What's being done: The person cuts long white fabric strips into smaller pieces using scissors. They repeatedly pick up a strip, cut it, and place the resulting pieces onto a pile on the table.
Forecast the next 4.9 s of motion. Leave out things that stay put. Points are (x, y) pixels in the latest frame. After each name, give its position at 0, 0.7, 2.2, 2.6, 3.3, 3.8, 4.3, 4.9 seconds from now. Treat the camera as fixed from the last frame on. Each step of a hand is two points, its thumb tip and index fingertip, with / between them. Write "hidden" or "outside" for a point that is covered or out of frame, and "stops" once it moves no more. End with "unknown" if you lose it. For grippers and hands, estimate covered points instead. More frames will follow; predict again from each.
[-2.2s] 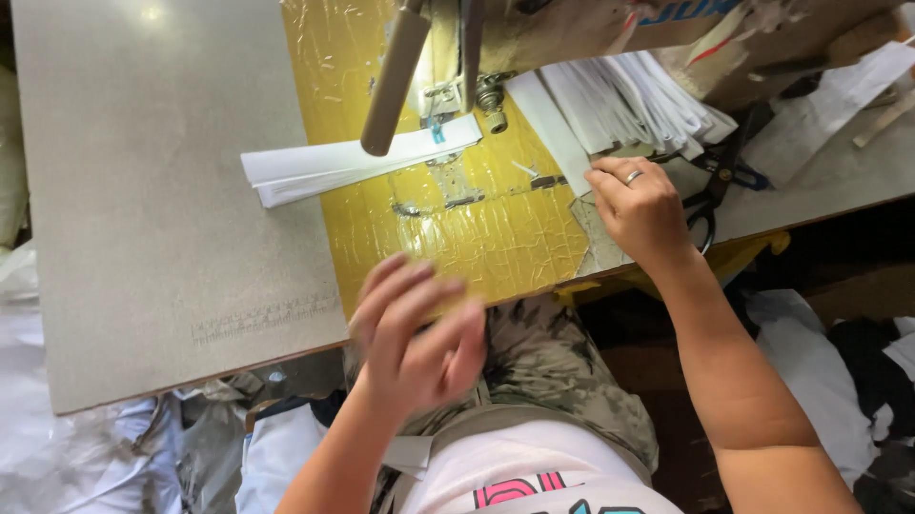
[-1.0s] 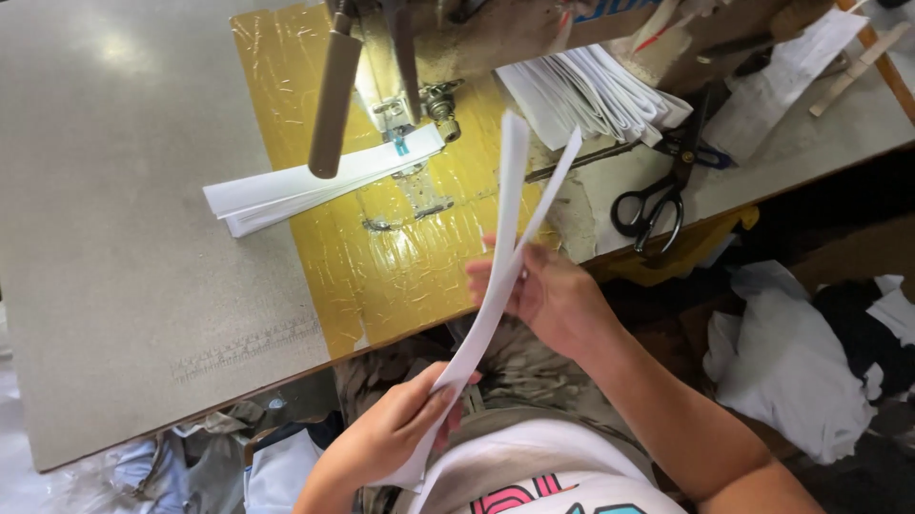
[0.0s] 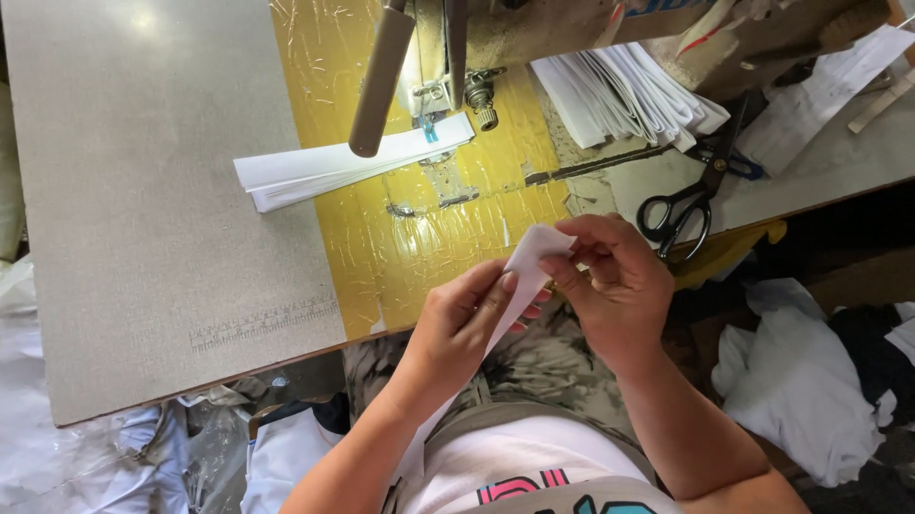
long white fabric strip: (493, 328) (515, 319) (494, 291) (424, 304) (449, 279) (460, 245) (482, 238) (473, 245)
left hand: (510, 279)/(533, 275) (531, 287)/(558, 280) (484, 277)/(488, 237) (465, 259)/(469, 262) (454, 288)/(446, 294) (447, 261)/(438, 259) (461, 253)/(460, 249) (463, 249)/(458, 257)
right hand: (538, 261)/(567, 217) (569, 256)/(583, 235) (661, 162)/(668, 149) (523, 215)/(513, 180) (549, 226)/(550, 225) (609, 184)/(606, 178) (624, 198)/(609, 197) (632, 209)/(613, 214)

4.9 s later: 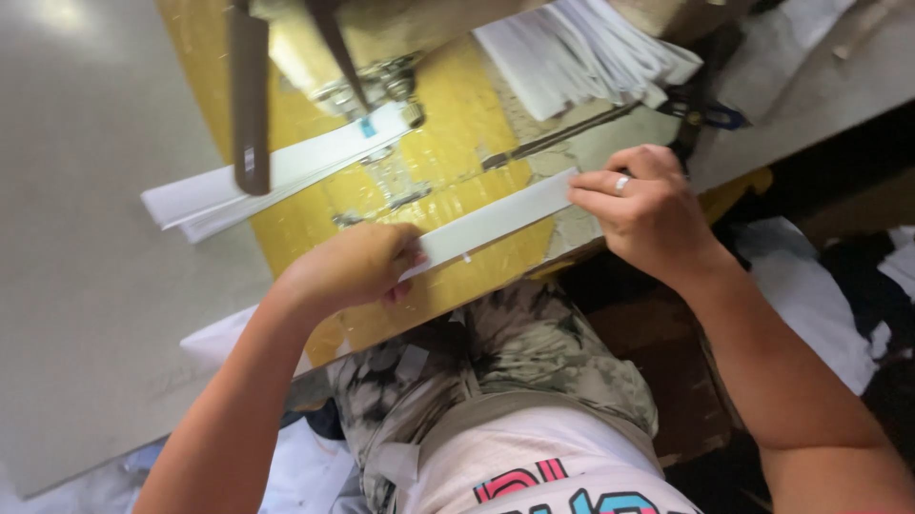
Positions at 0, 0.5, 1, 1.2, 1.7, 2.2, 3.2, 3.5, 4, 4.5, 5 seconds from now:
large black scissors: (689, 126) (689, 126) (689, 126) (689, 126) (689, 126) (689, 126) (689, 126) (689, 126) (665, 152) (676, 241) (457, 395)
long white fabric strip: (426, 254) (393, 262) (411, 272) (424, 283) (404, 263) (410, 264) (398, 268) (398, 267) (402, 263) (398, 263) (394, 262)
left hand: (415, 261)/(413, 269) (343, 285)/(361, 267) (350, 289)/(374, 277) (369, 295)/(388, 280) (346, 285)/(371, 263) (372, 281)/(376, 265) (371, 276)/(366, 254) (376, 278)/(363, 261) (379, 275)/(364, 253) (377, 275)/(361, 263) (337, 278)/(365, 272)
right hand: (594, 191)/(574, 199) (593, 191)/(567, 196) (594, 193)/(567, 197) (595, 193)/(567, 198) (596, 192)/(565, 195) (587, 191)/(564, 197) (592, 190)/(563, 197) (591, 188)/(564, 196) (639, 186)/(641, 154) (686, 299)/(664, 279) (519, 449)/(491, 440)

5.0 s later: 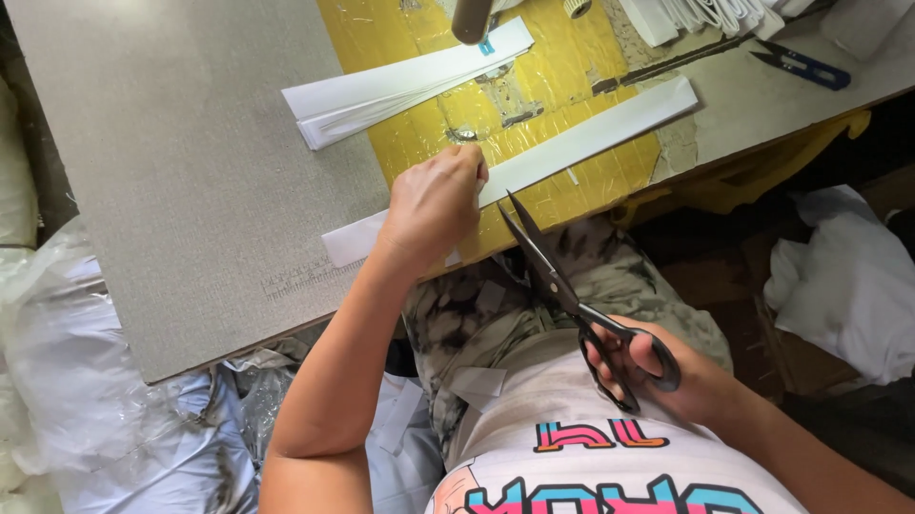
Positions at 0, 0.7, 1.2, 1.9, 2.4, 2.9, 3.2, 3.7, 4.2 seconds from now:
large black scissors: (569, 300) (542, 279) (577, 265) (762, 58) stops
long white fabric strip: (508, 176) (517, 171) (452, 186) (592, 278) (604, 260) (592, 262) (581, 254) (594, 357) (605, 230)
left hand: (452, 189)/(476, 186) (480, 184)/(472, 164) (455, 181)/(438, 166) (622, 249)/(615, 176) (620, 234)/(617, 163) (607, 226)/(614, 161) (590, 213)/(601, 160) (506, 256)/(476, 170) (629, 255)/(619, 277)
right hand: (647, 338)/(596, 348) (546, 320)/(553, 330) (579, 316)/(596, 309) (724, 164)/(724, 113) (665, 185)/(665, 155) (644, 186)/(648, 156) (642, 190)/(644, 166) (715, 197)/(725, 164) (660, 202)/(655, 180)

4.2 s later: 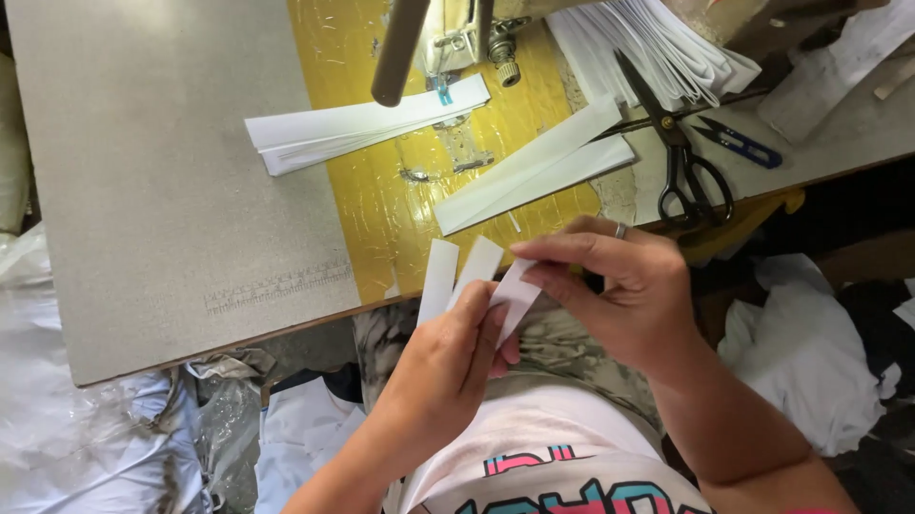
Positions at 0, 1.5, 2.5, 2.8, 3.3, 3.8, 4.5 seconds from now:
large black scissors: (675, 143) (675, 143) (685, 193) (636, 352) (498, 333) (494, 318) (711, 211)
long white fabric strip: (479, 293) (506, 198) (491, 206) (486, 211) (493, 206) (494, 201) (576, 162)
short white fabric pieces: (532, 171) (532, 171) (532, 171) (532, 171) (532, 171) (532, 171) (589, 124)
left hand: (502, 318)/(499, 336) (439, 242)/(423, 226) (423, 236)/(454, 221) (417, 228)/(457, 222) (423, 221)/(462, 203) (422, 223)/(460, 202) (551, 220)/(534, 140)
right hand: (524, 273)/(518, 254) (614, 155)/(631, 130) (689, 265)/(706, 239) (684, 412)/(637, 407) (539, 377)/(520, 394) (504, 361)/(518, 380) (685, 264)/(731, 286)

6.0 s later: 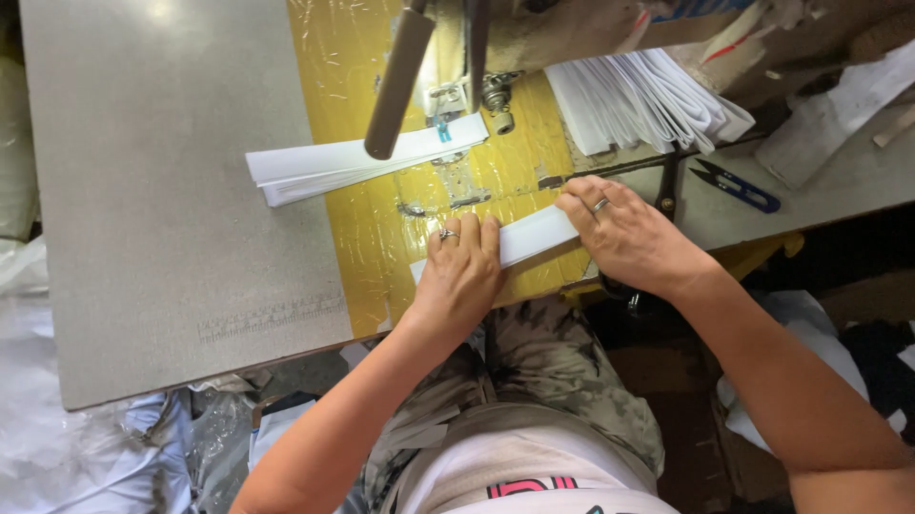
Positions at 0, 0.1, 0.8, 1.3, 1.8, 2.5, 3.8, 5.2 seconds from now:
long white fabric strip: (518, 240) (503, 247) (349, 165) (356, 159) (361, 150) (364, 155) (368, 164) (368, 164)
short white fabric pieces: (518, 240) (505, 246) (367, 164) (375, 168) (379, 159) (377, 163) hidden hidden
long white fabric strip: hidden hidden hidden hidden hidden hidden (589, 111) (449, 327)
left hand: (493, 260)/(485, 227) (481, 270)/(468, 237) (327, 161)/(332, 160) (322, 194)/(366, 163) (328, 172)/(361, 148) (371, 194)/(353, 150) (437, 278)/(434, 247) (422, 332)/(429, 289)
right hand: (588, 227)/(561, 196) (578, 236)/(550, 200) (484, 150)/(457, 133) (484, 141)/(456, 138) (492, 133)/(471, 131) (479, 129)/(472, 114) (609, 139)/(609, 133) (453, 349)/(438, 351)

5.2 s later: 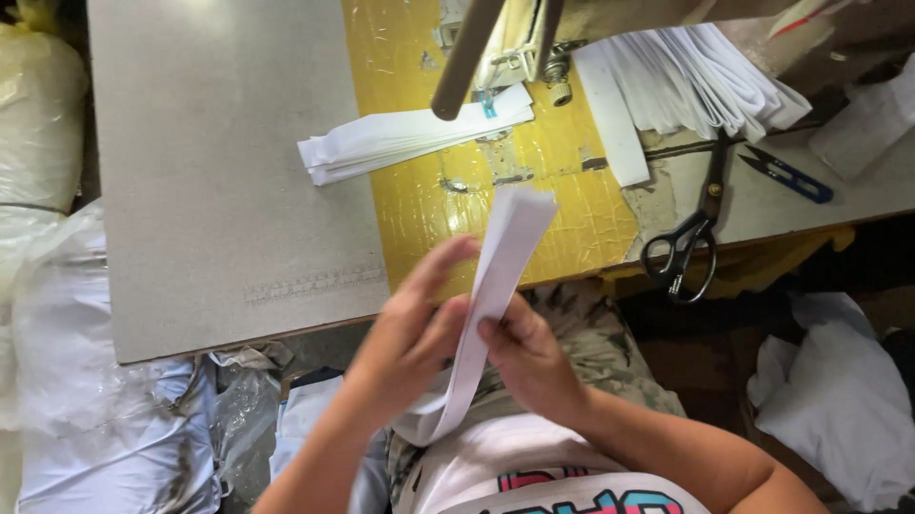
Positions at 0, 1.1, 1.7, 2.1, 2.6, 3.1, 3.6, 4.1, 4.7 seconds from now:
large black scissors: (706, 211) (706, 211) (706, 211) (706, 211) (706, 211) (706, 211) (706, 211) (708, 318) (729, 295)
long white fabric strip: (486, 300) (565, 266) (558, 263) (566, 274) (571, 282) (567, 290) (587, 284) stops
left hand: (462, 300)/(469, 262) (538, 305)/(557, 267) (538, 309)/(550, 274) (547, 309)/(557, 277) (553, 313)/(556, 297) (554, 307)/(541, 312) (587, 284)/(570, 303) stops
right hand: (488, 324)/(472, 325) (600, 267)/(606, 243) (588, 269)/(583, 252) (584, 267)/(594, 256) (596, 270)/(610, 265) (595, 273)/(597, 242) (701, 300)/(727, 269) (734, 443)/(680, 440) (697, 449)/(680, 435)

